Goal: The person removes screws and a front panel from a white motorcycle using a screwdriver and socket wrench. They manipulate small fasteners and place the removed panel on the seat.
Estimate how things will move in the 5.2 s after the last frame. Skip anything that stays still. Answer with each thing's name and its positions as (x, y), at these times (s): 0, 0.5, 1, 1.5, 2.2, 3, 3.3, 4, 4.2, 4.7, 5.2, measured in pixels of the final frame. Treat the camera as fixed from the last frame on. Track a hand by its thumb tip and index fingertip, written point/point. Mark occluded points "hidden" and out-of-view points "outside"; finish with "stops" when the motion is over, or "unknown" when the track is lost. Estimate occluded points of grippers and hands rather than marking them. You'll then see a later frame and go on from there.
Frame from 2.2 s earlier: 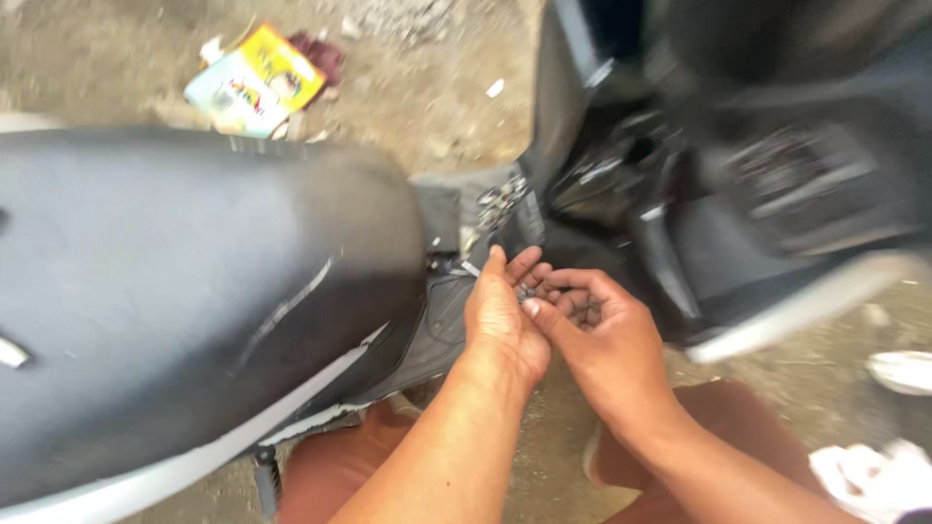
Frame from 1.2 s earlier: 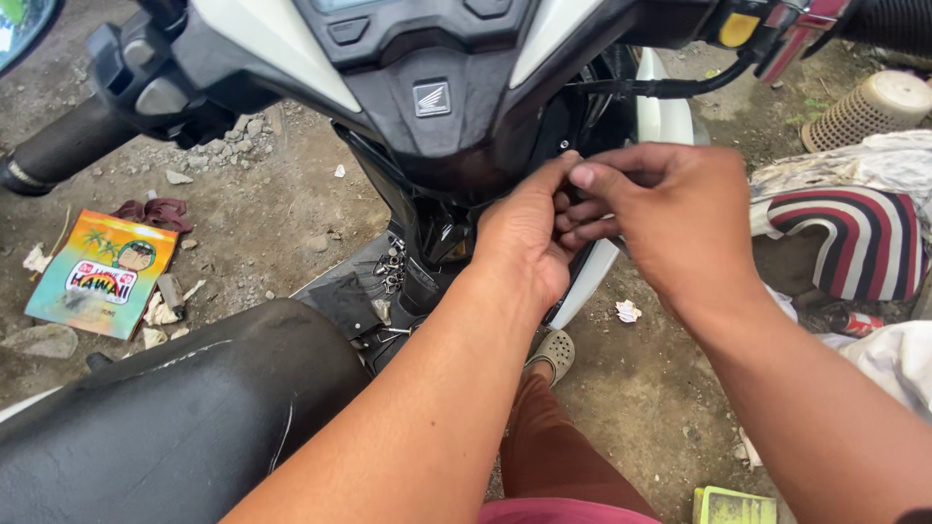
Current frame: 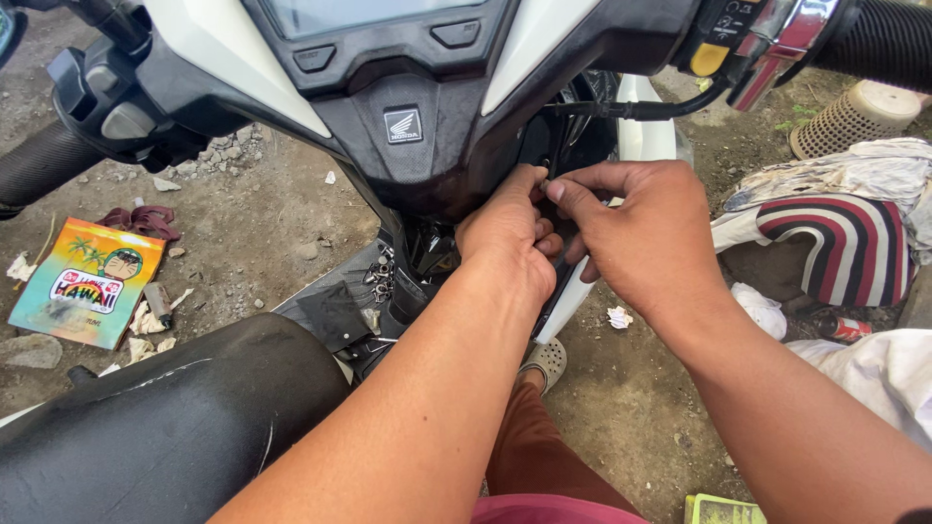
left hand: (539, 165)/(536, 185) (512, 165)/(516, 166) (505, 139)/(502, 150) (533, 150)/(534, 161) (496, 139)/(504, 164) (508, 144)/(520, 164) (528, 147)/(522, 160) (500, 159)/(516, 171) (509, 152)/(517, 178) (500, 145)/(517, 157) (511, 133)/(508, 142)
right hand: (557, 187)/(553, 189) (517, 141)/(521, 142) (516, 126)/(509, 136) (530, 130)/(529, 141) (540, 145)/(530, 130) (536, 141)/(533, 130) (547, 139)/(544, 134) (537, 162)/(522, 145) (536, 155)/(526, 148) (530, 160)/(521, 141) (529, 146)/(522, 147)

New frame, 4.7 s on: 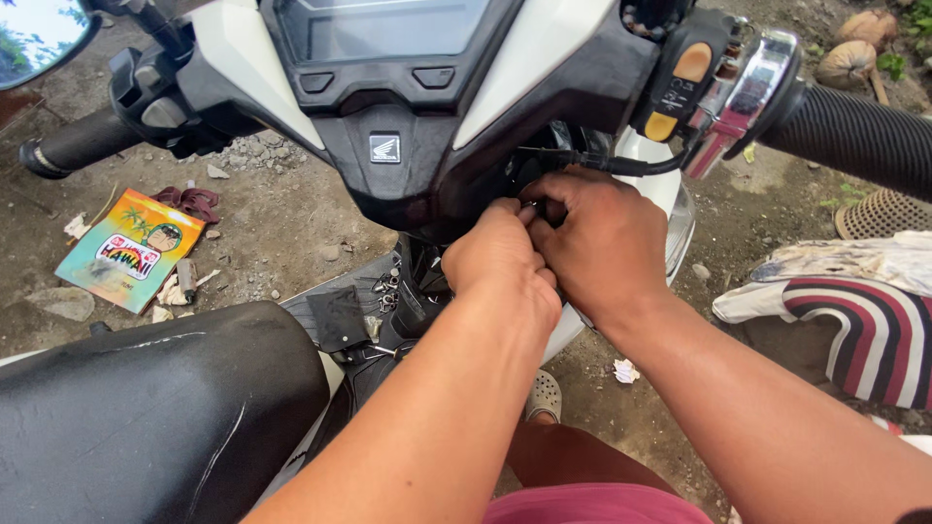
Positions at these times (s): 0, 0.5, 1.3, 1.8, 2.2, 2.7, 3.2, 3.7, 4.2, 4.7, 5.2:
left hand: (510, 194)/(525, 208) (517, 188)/(516, 194) (508, 193)/(521, 230) (518, 190)/(521, 203) (496, 182)/(530, 205) (504, 203)/(528, 224) (508, 205)/(511, 225) (503, 198)/(513, 214) (485, 205)/(504, 214) (516, 199)/(526, 229) (521, 184)/(520, 192)

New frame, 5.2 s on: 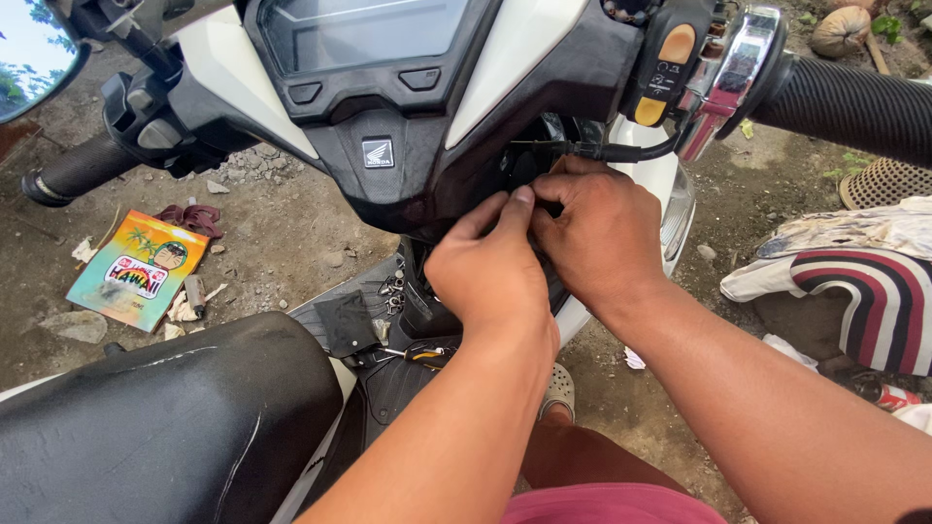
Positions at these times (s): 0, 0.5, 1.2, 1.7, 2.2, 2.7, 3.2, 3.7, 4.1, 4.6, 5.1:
L-shaped metal hex key: hidden hidden (513, 206) hidden hidden hidden (541, 217) (661, 281) (902, 352) outside outside
handful of small silver screws: hidden hidden hidden hidden hidden hidden hidden (572, 298) (731, 351) hidden hidden
left hand: (516, 185)/(516, 192) (477, 203)/(505, 203) (496, 187)/(510, 207) (493, 188)/(515, 194) (502, 196)/(514, 209) (502, 198)/(520, 208) (500, 220)/(531, 246) (513, 254)/(587, 243) (674, 292)/(749, 281) (765, 258)/(820, 272) (745, 35)/(767, 36)
right hand: (526, 206)/(526, 197) (510, 215)/(508, 198) (511, 211)/(514, 196) (508, 200)/(508, 174) (521, 212)/(523, 194) (524, 218)/(537, 202) (536, 235)/(552, 217) (634, 299)/(619, 311) (851, 362)/(815, 376) outside outside

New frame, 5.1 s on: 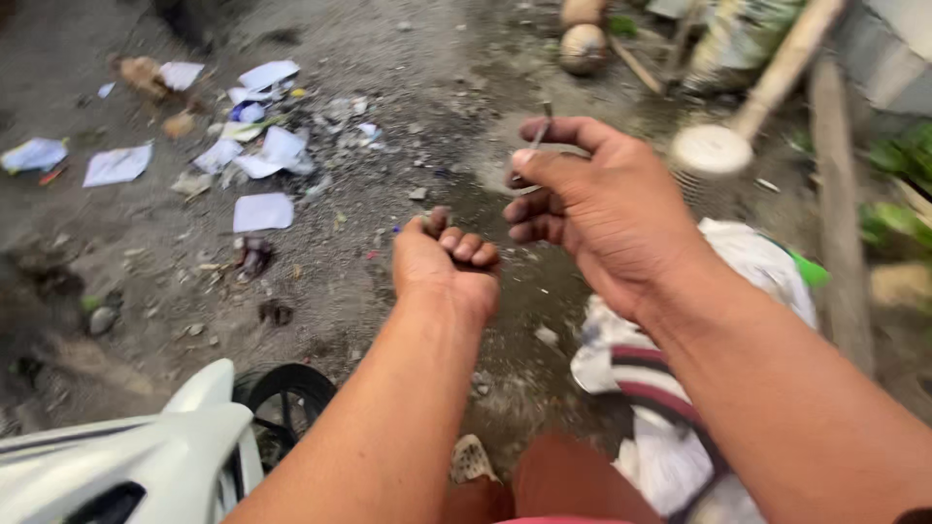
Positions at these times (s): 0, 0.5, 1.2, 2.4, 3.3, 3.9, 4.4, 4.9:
L-shaped metal hex key: (536, 140) (347, 42) hidden outside hidden hidden hidden outside
left hand: (427, 215)/(442, 216) (296, 144)/(307, 133) (5, 126)/(13, 110) outside outside outside outside outside
right hand: (525, 158)/(523, 143) (343, 42)/(345, 44) outside outside unknown

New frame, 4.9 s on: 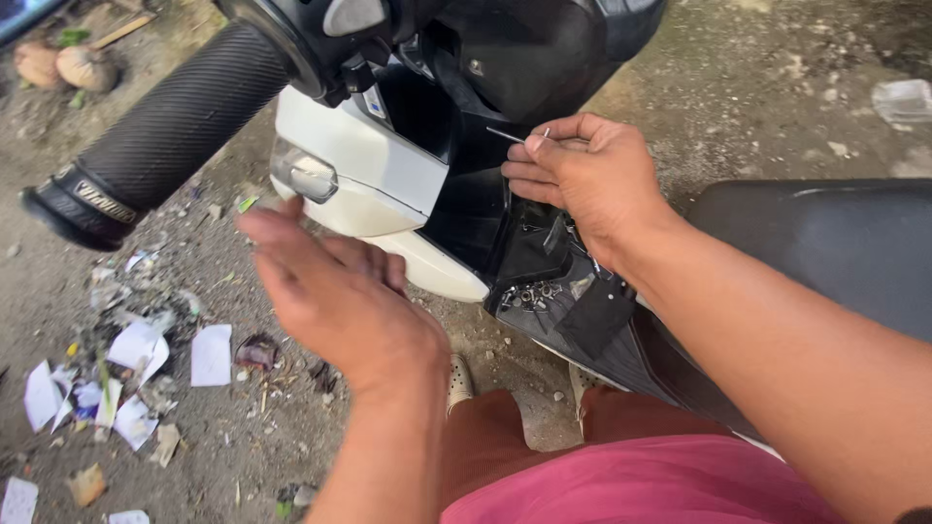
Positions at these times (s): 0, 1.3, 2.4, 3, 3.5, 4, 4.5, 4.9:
L-shaped metal hex key: (521, 140) (495, 106) (526, 115) hidden hidden hidden (531, 119) (532, 123)
left hand: (254, 219)/(309, 202) (493, 112)/(478, 76) (498, 126)/(486, 96) (501, 127)/(520, 114) (521, 121)/(527, 117) (517, 127)/(516, 124) (521, 121)/(521, 118) (524, 119)/(529, 115)
right hand: (531, 141)/(533, 139) (518, 121)/(513, 106) (548, 105)/(538, 120) (544, 101)/(534, 115) (530, 106)/(520, 131) (534, 131)/(520, 135) (550, 115)/(552, 152) (545, 110)/(531, 139)

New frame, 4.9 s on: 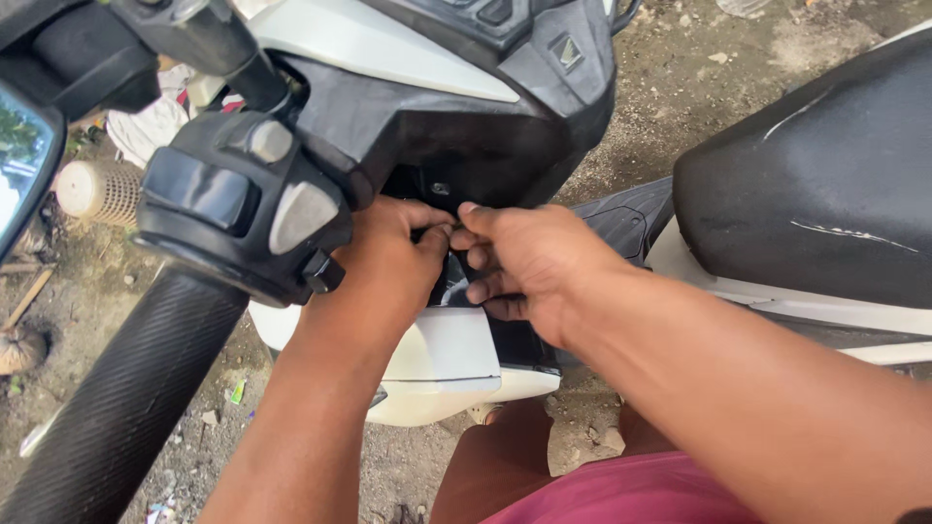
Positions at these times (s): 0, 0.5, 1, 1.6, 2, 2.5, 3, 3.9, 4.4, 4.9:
right hand: (463, 208)/(463, 245) (480, 225)/(467, 217) (466, 219)/(486, 236) (462, 212)/(467, 243) (463, 205)/(506, 246) (481, 232)/(484, 233) (460, 207)/(476, 242) (466, 231)/(479, 237) (447, 219)/(454, 223) (458, 222)/(483, 264)

